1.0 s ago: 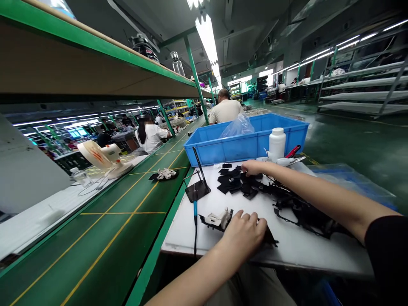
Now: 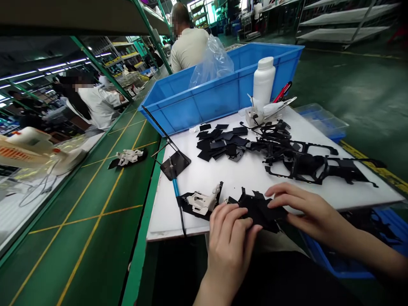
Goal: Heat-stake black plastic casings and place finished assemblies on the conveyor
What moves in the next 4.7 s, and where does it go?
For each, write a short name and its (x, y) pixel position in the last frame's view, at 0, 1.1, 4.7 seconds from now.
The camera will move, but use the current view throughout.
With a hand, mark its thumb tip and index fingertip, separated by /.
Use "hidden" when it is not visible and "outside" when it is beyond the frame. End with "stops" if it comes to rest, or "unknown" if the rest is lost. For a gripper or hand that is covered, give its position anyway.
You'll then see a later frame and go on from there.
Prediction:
black casing assembly with white seats: (231, 208) (229, 211) outside
black casing assembly with white seats: (128, 158) (128, 158) (116, 188)
left hand: (252, 226)/(253, 227) (254, 230)/(256, 234) (124, 183)/(123, 185)
right hand: (282, 207)/(270, 210) (280, 224)/(258, 219) (257, 194)/(259, 198)

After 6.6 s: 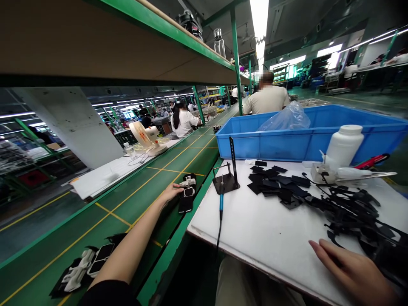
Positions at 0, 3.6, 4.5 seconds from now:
black casing assembly with white seats: (187, 192) (188, 212) (232, 234)
black plastic side frame: hidden (373, 186) (262, 229)
left hand: (183, 185)/(182, 186) (180, 200)/(187, 193) (215, 210)/(222, 206)
right hand: (315, 253)/(311, 249) (388, 186)/(407, 193) (281, 243)/(280, 242)

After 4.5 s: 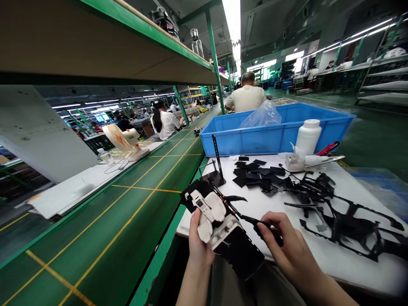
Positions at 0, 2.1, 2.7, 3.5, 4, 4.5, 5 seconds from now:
black casing assembly with white seats: (220, 228) hidden (217, 222) (214, 223) (205, 224) (181, 217) (160, 210)
black plastic side frame: (245, 218) (255, 221) hidden hidden hidden hidden hidden
right hand: (262, 227)/(261, 227) (243, 189)/(243, 184) (246, 232)/(235, 227) (242, 241)/(237, 236) (224, 228)/(222, 234) (202, 206)/(200, 210) (217, 194)/(211, 194)

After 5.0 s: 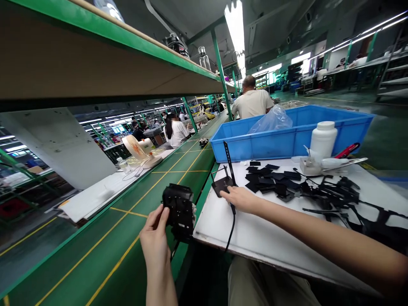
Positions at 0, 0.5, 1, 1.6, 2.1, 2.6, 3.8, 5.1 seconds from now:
black casing assembly with white seats: (179, 212) (223, 214) (226, 214) (226, 214) (227, 214) (227, 214) (226, 216) (238, 237)
blue-handled soldering iron: (231, 201) (261, 199) (284, 189) (280, 193) (280, 193) (280, 192) (260, 215) (283, 205)
left hand: (167, 209)/(163, 205) (223, 206)/(227, 202) (234, 207)/(239, 204) (234, 207)/(239, 204) (235, 207)/(239, 204) (235, 207)/(238, 204) (236, 210)/(238, 207) (226, 200)/(227, 198)
right hand: (231, 199)/(225, 198) (255, 197)/(253, 194) (274, 185)/(274, 187) (272, 192)/(274, 195) (272, 191)/(274, 194) (272, 191)/(273, 194) (250, 209)/(248, 207) (274, 204)/(272, 211)

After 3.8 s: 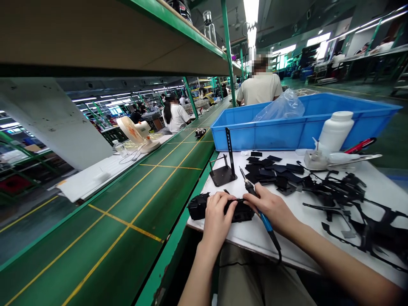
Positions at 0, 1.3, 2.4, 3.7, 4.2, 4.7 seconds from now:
black casing assembly with white seats: (222, 207) (233, 230) (232, 231) (235, 238) (237, 238) (238, 240)
blue-handled soldering iron: (260, 211) (292, 205) stops
left hand: (233, 202)/(235, 199) (223, 191)/(224, 189) (223, 193)/(223, 189) (228, 195)/(229, 194) stops
right hand: (248, 201)/(245, 199) (275, 199)/(272, 206) (275, 198)/(272, 205) (276, 197)/(272, 204) stops

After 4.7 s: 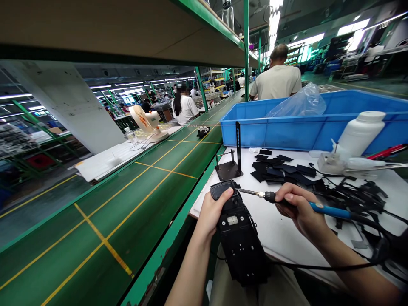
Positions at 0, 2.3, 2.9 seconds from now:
black casing assembly with white seats: (238, 233) (272, 223) (270, 225)
blue-handled soldering iron: (301, 204) (231, 181) (231, 181)
left hand: (232, 189)/(234, 189) (288, 247)/(296, 246) (294, 254)/(296, 255)
right hand: (282, 194)/(278, 200) (333, 243)/(314, 233) (327, 268)/(302, 251)

